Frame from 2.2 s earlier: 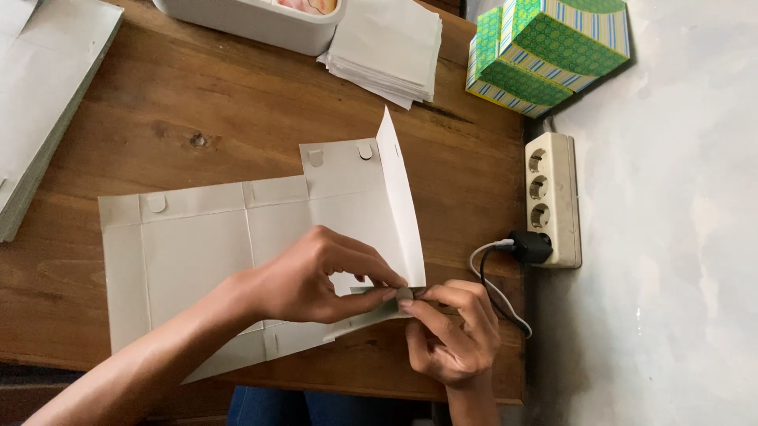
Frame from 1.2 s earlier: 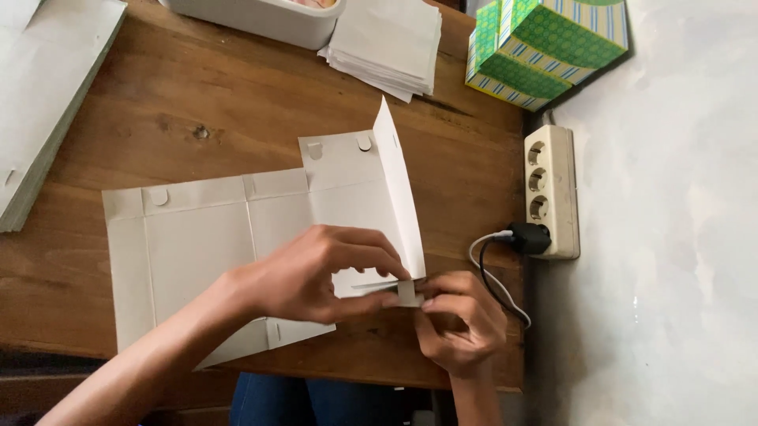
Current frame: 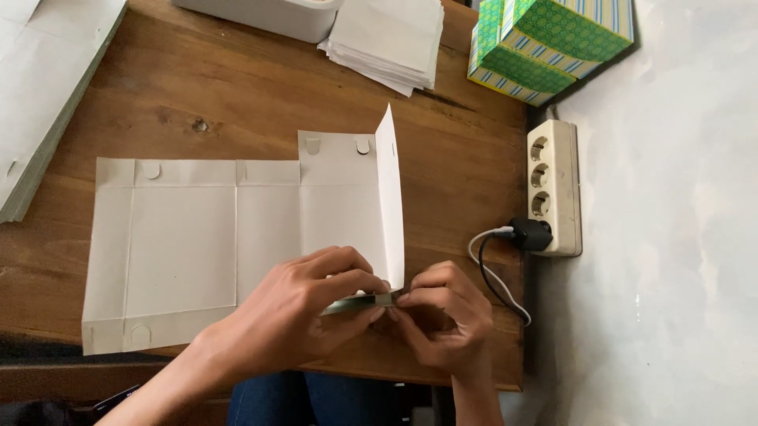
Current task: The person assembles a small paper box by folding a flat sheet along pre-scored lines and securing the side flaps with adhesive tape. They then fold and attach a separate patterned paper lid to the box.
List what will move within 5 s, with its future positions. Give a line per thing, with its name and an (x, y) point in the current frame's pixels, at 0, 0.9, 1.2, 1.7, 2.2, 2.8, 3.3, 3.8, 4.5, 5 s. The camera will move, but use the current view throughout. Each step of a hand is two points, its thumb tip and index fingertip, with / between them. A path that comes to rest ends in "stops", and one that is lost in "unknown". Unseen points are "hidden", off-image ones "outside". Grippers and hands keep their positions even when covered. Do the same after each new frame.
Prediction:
folding paper box, white inside with green patterned outside: (268, 234) (269, 238) (269, 235) (270, 236) (270, 241) (264, 261) (310, 223) (319, 230) (347, 211) (346, 215)
left hand: (379, 308)/(386, 294) (377, 305)/(378, 305) (379, 305)/(378, 306) (376, 305)/(373, 296) (343, 310)/(349, 301) (323, 342)/(346, 336) (284, 307)/(295, 304) (218, 222)/(227, 205) (272, 298)/(270, 268) (252, 244)/(248, 240)
right hand: (389, 301)/(403, 301) (389, 303)/(395, 303) (390, 300)/(396, 307) (385, 301)/(386, 301) (388, 300)/(388, 300) (411, 208)/(399, 192) (441, 286)/(441, 293) (337, 364)/(363, 281) (309, 273)/(316, 256) (315, 321)/(285, 292)

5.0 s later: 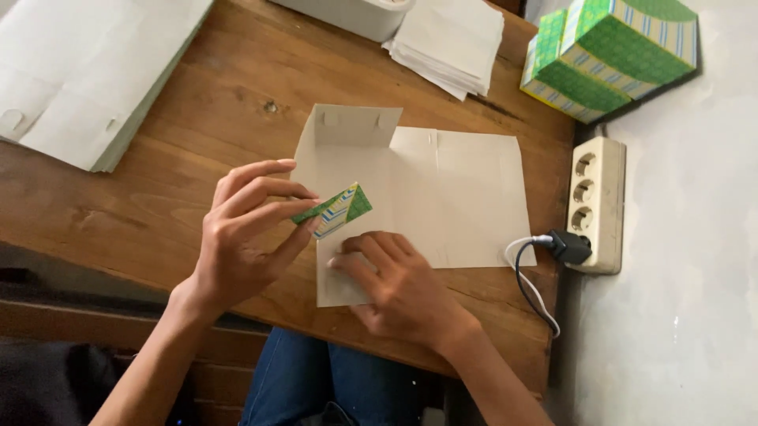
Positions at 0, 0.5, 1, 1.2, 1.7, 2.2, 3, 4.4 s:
folding paper box, white inside with green patterned outside: (403, 199) (406, 175) (401, 169) (403, 170) (408, 164) (407, 162) (396, 164) (401, 170)
left hand: (318, 213)/(316, 208) (329, 221)/(342, 217) (343, 218)/(337, 220) (345, 213)/(340, 224) (347, 232)/(343, 223) (342, 221)/(336, 222) (336, 238)/(332, 240) (323, 229)/(333, 225)
right hand: (357, 297)/(336, 263) (360, 244)/(345, 237) (354, 250)/(355, 254) (360, 252)/(362, 255) (364, 239)/(364, 249) (365, 241)/(365, 246) (353, 245)/(360, 241) (441, 237)/(425, 223)

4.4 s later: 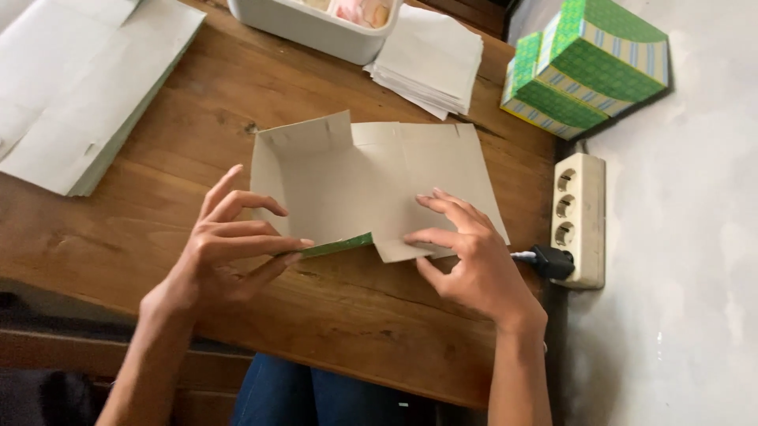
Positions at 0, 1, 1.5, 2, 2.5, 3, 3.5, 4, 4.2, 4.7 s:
folding paper box, white inside with green patterned outside: (377, 192) (373, 206) (373, 201) (374, 209) (375, 200) (351, 198) (350, 186) (342, 184) stops
left hand: (298, 252)/(307, 248) (334, 306)/(338, 301) (344, 299)/(363, 285) (367, 272)/(348, 282) (362, 250)/(372, 246) (343, 260)/(344, 263) (350, 247)/(350, 249) (342, 256)/(345, 256) (343, 257)/(347, 254) (341, 256)/(342, 256)
right hand: (420, 257)/(403, 244) (369, 283)/(365, 286) (374, 266)/(361, 261) (377, 282)/(377, 277) (378, 277)/(381, 279) (359, 274)/(353, 280) (371, 267)/(361, 271) (367, 277)/(355, 274) (360, 270)/(352, 272) (356, 265)/(352, 270)

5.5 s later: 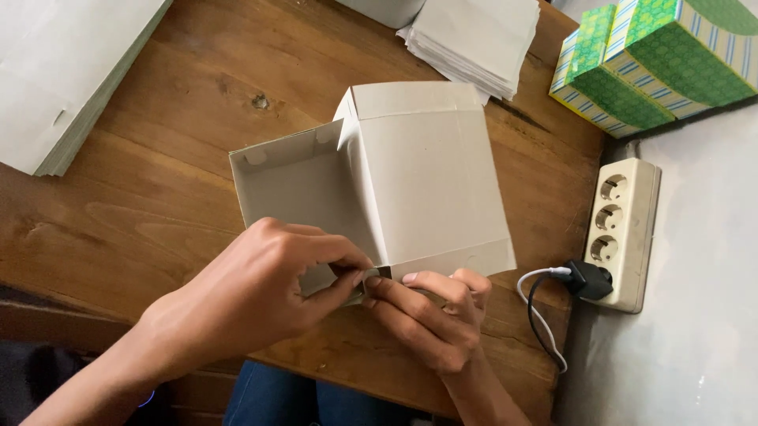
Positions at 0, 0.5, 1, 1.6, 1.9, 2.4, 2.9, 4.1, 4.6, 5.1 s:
folding paper box, white inside with green patterned outside: (367, 189) (353, 204) (370, 211) (392, 224) (396, 238) (364, 253) (362, 257) (381, 210) (394, 222) (384, 217)
left hand: (360, 280)/(364, 281) (361, 314)/(368, 292) (349, 309)/(357, 310) (361, 306)/(360, 304) (351, 321)/(361, 308) (283, 226)/(296, 212) (339, 178)/(357, 157) (357, 291)/(363, 286) (373, 279)/(368, 275) (352, 288)/(364, 286)
right hand: (382, 296)/(371, 298) (370, 288)/(382, 281) (382, 304)/(386, 302) (411, 302)/(387, 300) (395, 338)/(394, 281) (438, 292)/(476, 218) (369, 366)/(406, 285) (441, 319)/(423, 324) (454, 317)/(442, 320) (459, 314)/(456, 315)

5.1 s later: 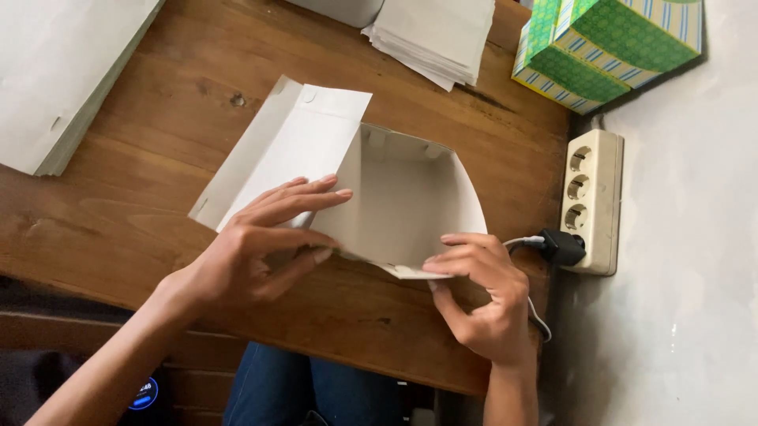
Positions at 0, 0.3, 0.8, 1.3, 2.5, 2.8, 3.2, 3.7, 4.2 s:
folding paper box, white inside with green patterned outside: (353, 187) (356, 192) (370, 177) (366, 173) (391, 202) (390, 209) (385, 209) stops
left hand: (327, 253)/(339, 251) (346, 242)/(343, 240) (376, 262)/(376, 257) (385, 264)/(355, 277) (417, 245)/(425, 249) (421, 244)/(428, 249) (422, 247)/(424, 252) (416, 245)/(417, 249) (417, 250)/(415, 257)
right hand: (432, 275)/(427, 274) (421, 284)/(408, 285) (405, 276)/(403, 284) (398, 277)/(402, 282) (443, 277)/(415, 281) (428, 272)/(420, 281) (418, 279)/(412, 283) (418, 259)/(413, 271) (431, 263)/(416, 276)

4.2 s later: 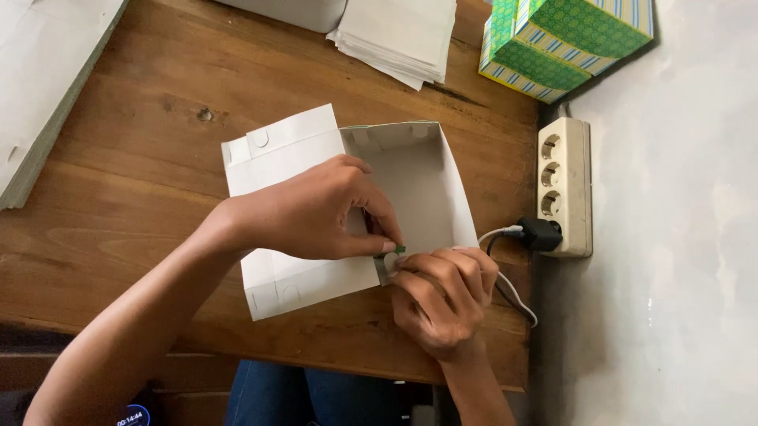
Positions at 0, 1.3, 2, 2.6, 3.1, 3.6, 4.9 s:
folding paper box, white inside with green patterned outside: (355, 218) (363, 196) (367, 192) (368, 193) (354, 189) (347, 187) (352, 195)
left hand: (394, 250)/(393, 257) (393, 255)/(393, 265) (395, 250)/(394, 255) (396, 254)/(397, 263) (403, 293)/(389, 248) (388, 279)/(382, 255) (382, 281)/(385, 256)
right hand: (409, 262)/(395, 277) (396, 261)/(392, 278) (401, 261)/(392, 276) (412, 267)/(395, 276) (419, 282)/(416, 273) (408, 270)/(402, 267) (396, 272)/(405, 263)

